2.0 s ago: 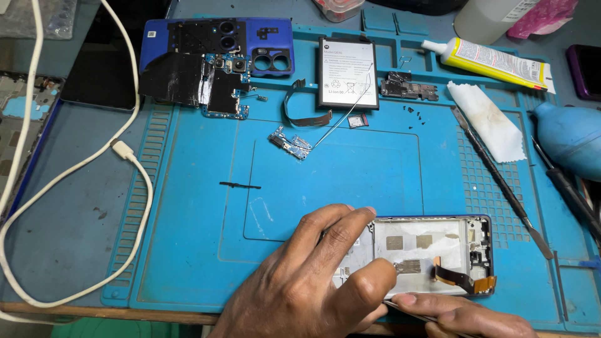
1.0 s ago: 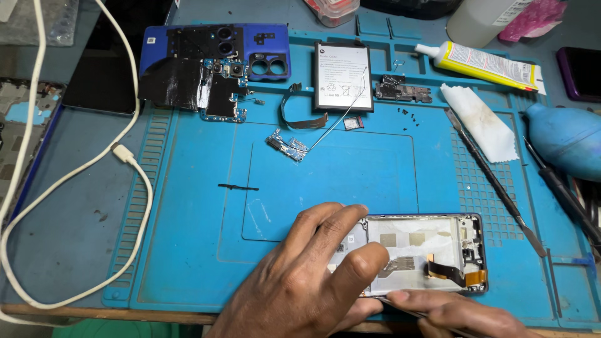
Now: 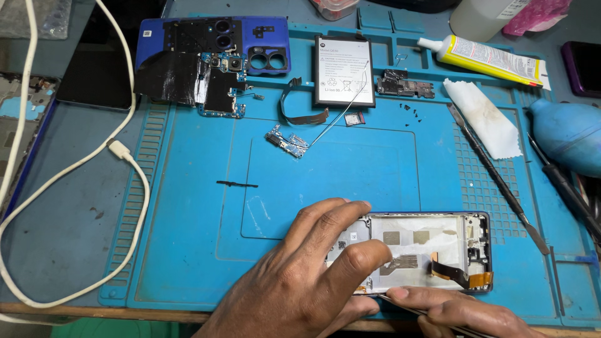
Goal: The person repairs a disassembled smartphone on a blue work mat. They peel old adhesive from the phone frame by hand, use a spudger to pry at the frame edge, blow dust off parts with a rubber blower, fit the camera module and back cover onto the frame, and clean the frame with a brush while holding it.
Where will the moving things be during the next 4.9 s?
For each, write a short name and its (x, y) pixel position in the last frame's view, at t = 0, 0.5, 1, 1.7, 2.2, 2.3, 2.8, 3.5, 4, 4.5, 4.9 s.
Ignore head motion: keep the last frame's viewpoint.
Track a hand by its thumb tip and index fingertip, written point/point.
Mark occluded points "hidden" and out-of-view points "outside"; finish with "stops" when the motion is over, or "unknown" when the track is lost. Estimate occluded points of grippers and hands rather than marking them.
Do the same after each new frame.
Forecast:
metal tweezers: (441, 321) (441, 321) (442, 321) (508, 311) (504, 311) (504, 311) (507, 314) (474, 155) (411, 148) (421, 168) (421, 168)
thin black plastic strip: (237, 184) (237, 184) (237, 184) (237, 184) (237, 184) (237, 184) (237, 184) (237, 184) (249, 175) (395, 294) (395, 280)
phone frame with orange flex cable: (406, 253) (405, 252) (405, 251) (398, 251) (398, 250) (397, 249) (399, 247) (397, 241) stops
left hand: (381, 313)/(379, 256) (381, 315)/(378, 254) (379, 314)/(377, 253) (346, 298)/(371, 225) (347, 298)/(375, 223) (354, 294)/(376, 223) (372, 294)/(394, 217) (242, 175)/(248, 151) (240, 160)/(238, 150) (362, 266)/(371, 242) (367, 275)/(377, 246)
right hand: (442, 323)/(426, 316) (440, 329)/(438, 310) (445, 332)/(433, 303) (472, 298)/(480, 284) (466, 293)/(473, 281) (465, 294)/(475, 281) (476, 295)/(487, 281) (495, 193)/(496, 175) (424, 163)/(436, 150) (420, 233)/(409, 210) (419, 250)/(410, 233)

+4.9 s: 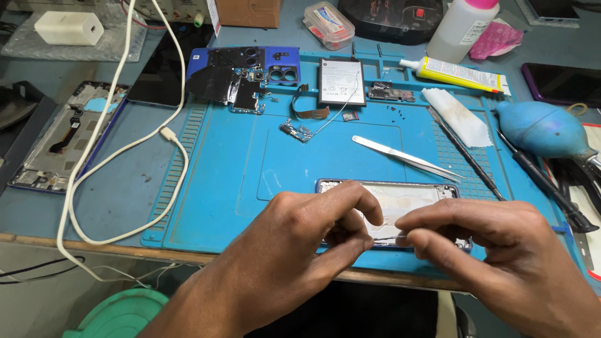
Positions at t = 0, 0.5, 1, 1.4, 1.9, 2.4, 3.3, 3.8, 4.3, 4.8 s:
thin black plastic strip: (387, 238) (377, 243) (373, 244) (372, 243) (371, 243) (371, 244) hidden hidden hidden hidden
left hand: (365, 246)/(372, 219) (331, 223)/(342, 197) (349, 233)/(352, 186) (351, 235)/(353, 186) (354, 238)/(352, 187) (352, 239)/(355, 189) (355, 242)/(354, 189) (355, 243)/(355, 189) (355, 245)/(355, 191) (355, 251)/(359, 191)
right hand: (418, 243)/(408, 228) (404, 250)/(402, 236) (397, 253)/(394, 238) (395, 254)/(393, 237) (396, 255)/(392, 237) (392, 260)/(388, 239) (421, 294)/(406, 260) (412, 291)/(393, 251) (411, 289)/(396, 250) (403, 287)/(387, 249)

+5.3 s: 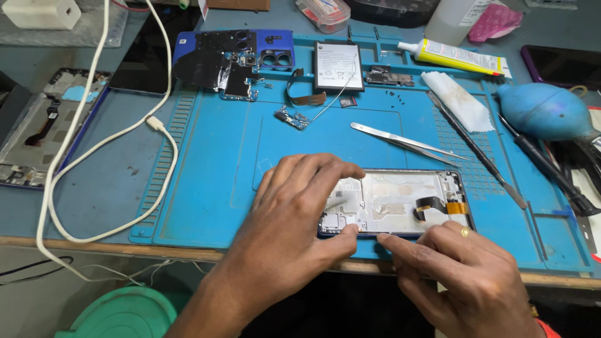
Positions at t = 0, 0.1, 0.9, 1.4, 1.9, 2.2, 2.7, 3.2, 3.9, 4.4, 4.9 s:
left hand: (354, 234)/(353, 176) (354, 236)/(355, 174) (355, 237)/(356, 179) (353, 236)/(355, 178) (354, 241)/(354, 172) (352, 242)/(356, 172) (350, 244)/(357, 173) (349, 244)/(350, 151) (312, 184)/(320, 145) (301, 206)/(315, 163) (302, 206)/(313, 167)
right hand: (399, 273)/(382, 235) (397, 274)/(377, 236) (412, 285)/(391, 243) (407, 279)/(389, 238) (410, 258)/(399, 221) (387, 249)/(382, 226) (369, 247)/(374, 232) (373, 252)/(378, 234) (468, 201)/(467, 190) (456, 205)/(454, 194) (451, 209)/(447, 198)

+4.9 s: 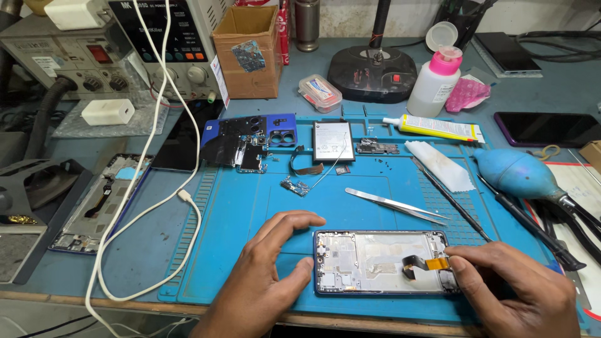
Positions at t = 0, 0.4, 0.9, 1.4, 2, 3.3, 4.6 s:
phone motherboard with black film: (240, 153) (240, 153) (245, 151) (252, 135) (340, 216) (355, 220) (355, 220)
blue rubber air blower: (515, 173) (515, 173) (515, 173) (515, 173) (509, 167) (490, 185) (496, 184)
left hand: (309, 262)/(319, 224) (302, 240)/(307, 208) (247, 179)/(262, 121) (258, 159)/(245, 93) (305, 200)/(353, 173) (331, 209)/(365, 175) (332, 209)/(367, 174)
right hand: (458, 261)/(453, 250) (458, 261)/(455, 249) (455, 261)/(451, 250) (452, 261)/(449, 250) (490, 182)/(525, 156) (434, 186)/(478, 143) (426, 202)/(491, 140)

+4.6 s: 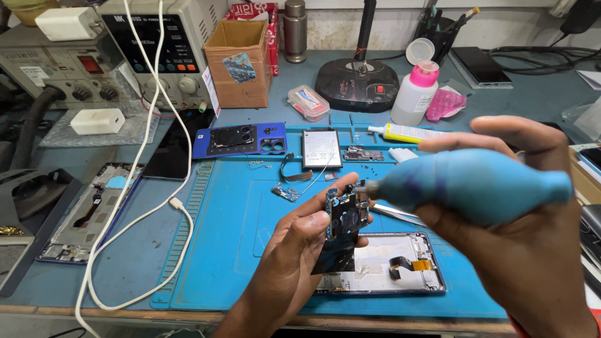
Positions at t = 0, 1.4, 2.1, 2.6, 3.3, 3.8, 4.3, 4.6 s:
phone motherboard with black film: (344, 223) (320, 221) (255, 195) (256, 194) (256, 196) (367, 224) (396, 247) (399, 257)
blue rubber air blower: (470, 186) (457, 183) (350, 238) (350, 216) (495, 145) (478, 168) stops
left hand: (322, 214)/(354, 180) (299, 209)/(331, 172) (221, 188)/(253, 154) (223, 185)/(255, 153) (231, 206)/(239, 147) (339, 265)/(327, 141) (343, 251)/(378, 165) (343, 257)/(380, 178)
right hand: (410, 205)/(466, 147) (409, 194)/(444, 150) (343, 267)/(337, 214) (343, 239)/(344, 195) (484, 161)/(515, 118) (439, 178)/(387, 190) (449, 214)/(378, 207) (457, 236)/(433, 219)

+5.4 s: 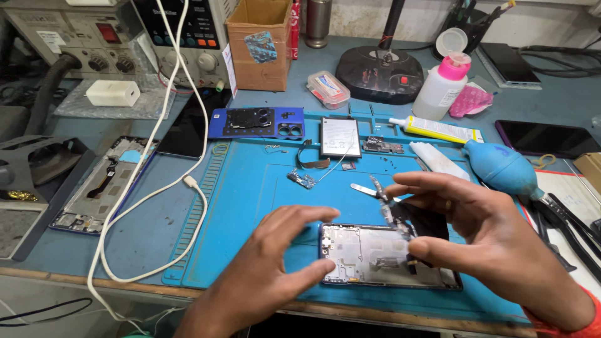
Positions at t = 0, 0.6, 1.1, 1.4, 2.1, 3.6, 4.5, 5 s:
phone frame with orange flex cable: (385, 256) (371, 265) (370, 265) (369, 257) (364, 257) (360, 257) (350, 257) (350, 258)
phone motherboard with black film: (408, 223) (383, 241) (378, 246) (367, 254) (362, 256) (353, 255) (345, 254) (343, 254)
left hand: (327, 267)/(330, 218) (316, 255)/(326, 211) (316, 259)/(327, 213) (318, 259)/(331, 211) (320, 260)/(331, 212) (322, 288)/(339, 213) (321, 288)/(337, 213) (327, 277)/(336, 211)
right hand: (414, 249)/(399, 179) (385, 272)/(376, 211) (378, 279)/(369, 216) (371, 286)/(362, 228) (373, 289)/(362, 235) (362, 287)/(347, 243) (352, 274)/(351, 262) (361, 272)/(345, 253)

